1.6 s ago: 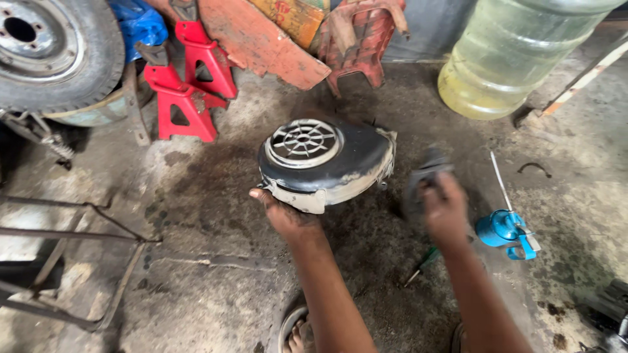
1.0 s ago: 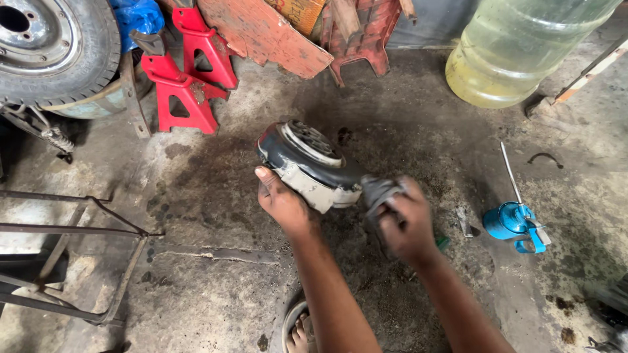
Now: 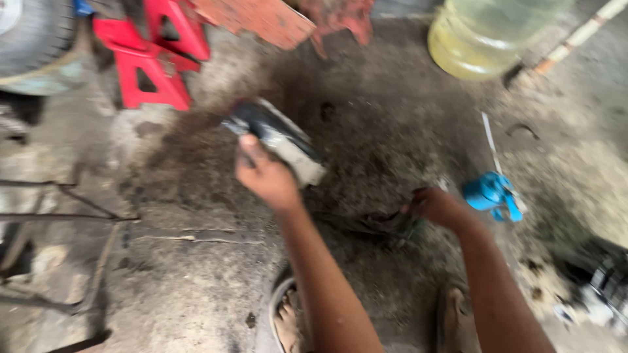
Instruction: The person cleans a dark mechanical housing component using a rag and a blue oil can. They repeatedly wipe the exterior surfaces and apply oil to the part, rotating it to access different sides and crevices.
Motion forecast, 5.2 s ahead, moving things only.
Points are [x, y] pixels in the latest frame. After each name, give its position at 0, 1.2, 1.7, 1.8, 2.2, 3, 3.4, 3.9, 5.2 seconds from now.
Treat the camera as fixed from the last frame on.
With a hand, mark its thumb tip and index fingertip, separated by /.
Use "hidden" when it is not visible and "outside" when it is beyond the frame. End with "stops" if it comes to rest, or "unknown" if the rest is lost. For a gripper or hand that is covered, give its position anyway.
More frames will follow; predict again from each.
black and beige fan housing: [278, 142] [310, 150] [308, 147] [308, 149] [309, 147] [300, 144] [317, 156] stops
dark gray rag: [378, 226] [397, 233] [397, 233] [397, 233] [397, 233] [397, 233] [397, 233] [379, 242] [327, 102]
blue oil can: [488, 192] [443, 165] [423, 174] [422, 174] [421, 174] [463, 184] [489, 219] stops
left hand: [247, 137]/[264, 136] [291, 132]/[302, 139] [296, 127]/[307, 134] [297, 128]/[307, 137] [298, 127]/[308, 138] [283, 123]/[298, 126] [282, 111]/[300, 134] [266, 110]/[283, 143] [330, 105]/[333, 112]
right hand: [413, 205]/[413, 204] [480, 140]/[486, 151] [464, 143]/[473, 154] [463, 143]/[472, 154] [463, 143]/[473, 155] [517, 177]/[511, 186] [531, 231]/[528, 239] [391, 228]/[392, 209] [347, 122]/[351, 115]

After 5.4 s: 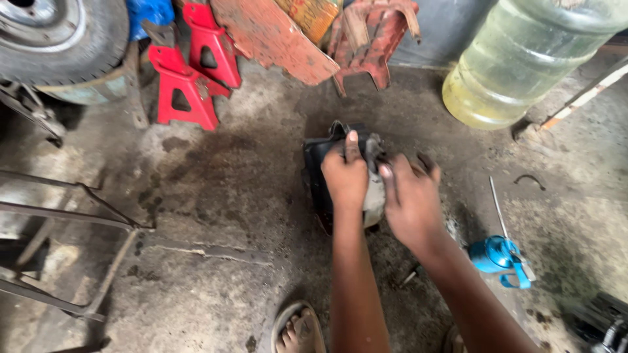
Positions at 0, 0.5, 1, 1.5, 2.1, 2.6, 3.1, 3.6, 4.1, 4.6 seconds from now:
black and beige fan housing: [336, 176] [340, 176] [352, 184] [356, 187] [359, 175] [342, 171] [337, 167] [329, 171] [353, 188] [372, 196]
dark gray rag: [374, 150] [364, 146] [375, 162] [379, 173] [384, 171] [370, 192] [367, 167] [364, 153] [376, 180] [399, 189]
left hand: [350, 131]/[352, 141] [344, 134]/[352, 143] [344, 139]/[355, 151] [349, 143]/[361, 152] [351, 134]/[362, 148] [315, 124]/[326, 155] [328, 139]/[342, 150] [341, 142]/[352, 151] [343, 143]/[359, 157] [382, 143]/[382, 160]
right hand: [385, 173]/[387, 171] [367, 154]/[369, 145] [388, 166]/[381, 157] [394, 177]/[388, 180] [386, 196]/[382, 195] [378, 213]/[370, 217] [370, 195]/[363, 191] [368, 182]/[364, 163] [378, 193]/[368, 175] [402, 191]/[397, 182]

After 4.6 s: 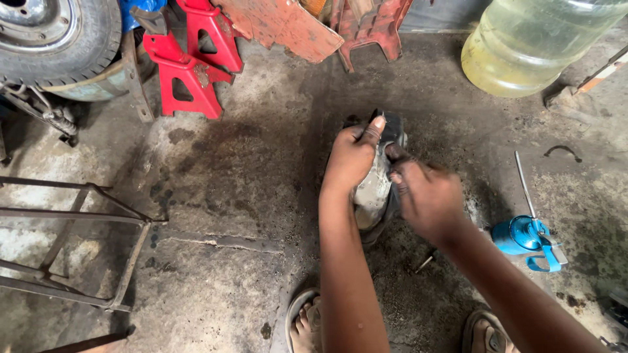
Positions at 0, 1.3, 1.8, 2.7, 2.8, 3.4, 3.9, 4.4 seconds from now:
black and beige fan housing: [373, 178] [338, 162] [330, 158] [317, 145] [320, 141] stops
dark gray rag: [395, 172] [410, 203] stops
blue oil can: [519, 235] [519, 235] [522, 232] [457, 150] [449, 156] [441, 149] [424, 156] [421, 158]
left hand: [381, 119]/[383, 139] [314, 118]/[333, 132] [290, 115]/[311, 138] [268, 105]/[288, 115] [271, 101]/[284, 108] [275, 96]/[293, 101] [272, 94]/[293, 97] [270, 94]/[288, 97]
right hand: [403, 172]/[399, 162] [551, 176]/[562, 177] [577, 245]/[563, 252] [489, 133]/[488, 144] [479, 132]/[480, 143] [472, 130]/[476, 145] [466, 134]/[473, 149] [467, 134]/[474, 148]

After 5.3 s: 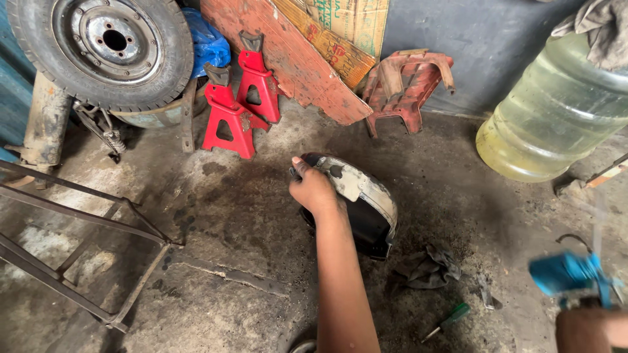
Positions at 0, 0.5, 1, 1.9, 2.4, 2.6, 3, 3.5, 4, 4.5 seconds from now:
black and beige fan housing: [353, 204] [346, 201] [339, 200] [355, 200] [360, 203] [360, 201] [359, 201] [357, 200] [356, 193] [356, 187]
dark gray rag: [427, 270] [427, 270] [427, 270] [390, 210] [376, 201] [389, 188] [389, 190] [412, 180] [403, 171] [405, 172]
blue oil can: [564, 275] [551, 305] [555, 310] stops
left hand: [293, 156]/[312, 156] [286, 149]/[301, 157] [275, 158]/[292, 165] [305, 156]/[320, 161] [314, 157]/[333, 167] [314, 157]/[327, 164] [314, 157]/[334, 169] [344, 203]/[339, 217] [339, 194]/[311, 179] [372, 213]/[337, 187]
right hand: [613, 281]/[596, 271] [602, 340]/[597, 343] [458, 258]/[477, 251] [406, 208]/[406, 204] [392, 217]/[390, 213] [398, 209]/[398, 207] [397, 211]/[400, 205] [428, 184]/[426, 181] [410, 177]/[410, 174] [412, 184]/[408, 183]

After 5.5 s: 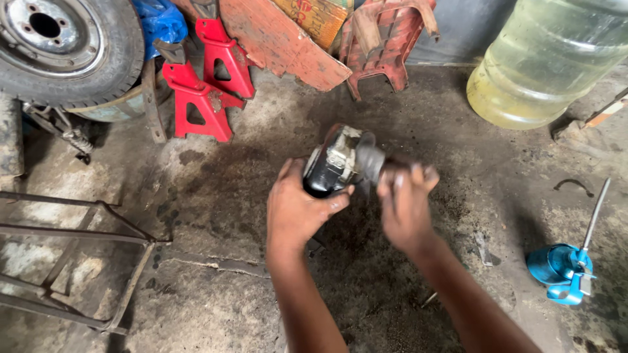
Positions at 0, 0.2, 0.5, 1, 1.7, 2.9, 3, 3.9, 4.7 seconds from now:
black and beige fan housing: [334, 163] [332, 161] [332, 162] [334, 162] [343, 162] [344, 167] [342, 170] [352, 179] [357, 165]
dark gray rag: [370, 162] [369, 154] [366, 137] [360, 149] [363, 146] [359, 157] [369, 156] [390, 166] [385, 166]
left hand: [352, 195]/[319, 172] [350, 192]/[316, 167] [348, 193]/[314, 169] [351, 188]/[318, 166] [362, 190]/[329, 164] [367, 202]/[327, 164] [361, 201]/[328, 168] [362, 216]/[333, 172] [374, 206]/[337, 166]
right hand: [385, 181]/[384, 175] [386, 161]/[384, 157] [379, 149]/[377, 142] [377, 157]/[375, 147] [383, 161]/[381, 152] [379, 185]/[374, 176] [388, 198]/[383, 190] [404, 188]/[403, 192] [402, 200]/[398, 193]

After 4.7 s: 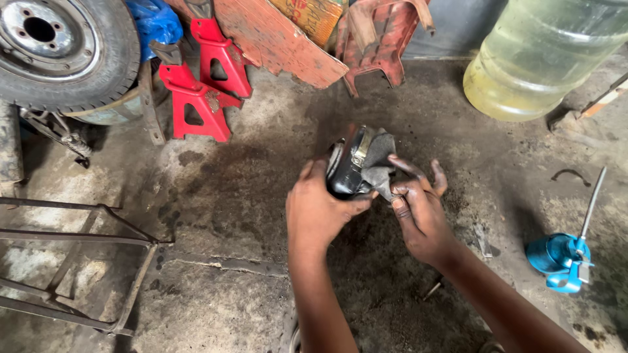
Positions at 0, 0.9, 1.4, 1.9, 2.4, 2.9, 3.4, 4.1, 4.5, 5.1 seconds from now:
black and beige fan housing: [352, 164] [347, 165] [332, 168] [325, 182] [332, 183] [331, 200] [334, 201] [321, 205] [317, 204] [348, 176]
dark gray rag: [380, 165] [390, 160] [356, 172] [423, 189] [424, 165] [367, 186] [382, 174] [355, 201] [375, 202] [396, 234]
left hand: [370, 204]/[332, 165] [359, 155]/[322, 150] [335, 155]/[300, 152] [321, 177]/[310, 167] [306, 160]/[308, 169] [273, 191]/[306, 217] [285, 169]/[298, 195] [275, 168]/[278, 189] [271, 169]/[277, 181] [314, 183]/[316, 192]
right hand: [397, 197]/[393, 191] [404, 188]/[398, 185] [365, 228]/[364, 225] [475, 212]/[472, 194] [452, 167]/[443, 162] [370, 208]/[371, 207] [392, 182]/[387, 184] [371, 226]/[369, 221] [383, 222]/[384, 219] [433, 214]/[428, 212]

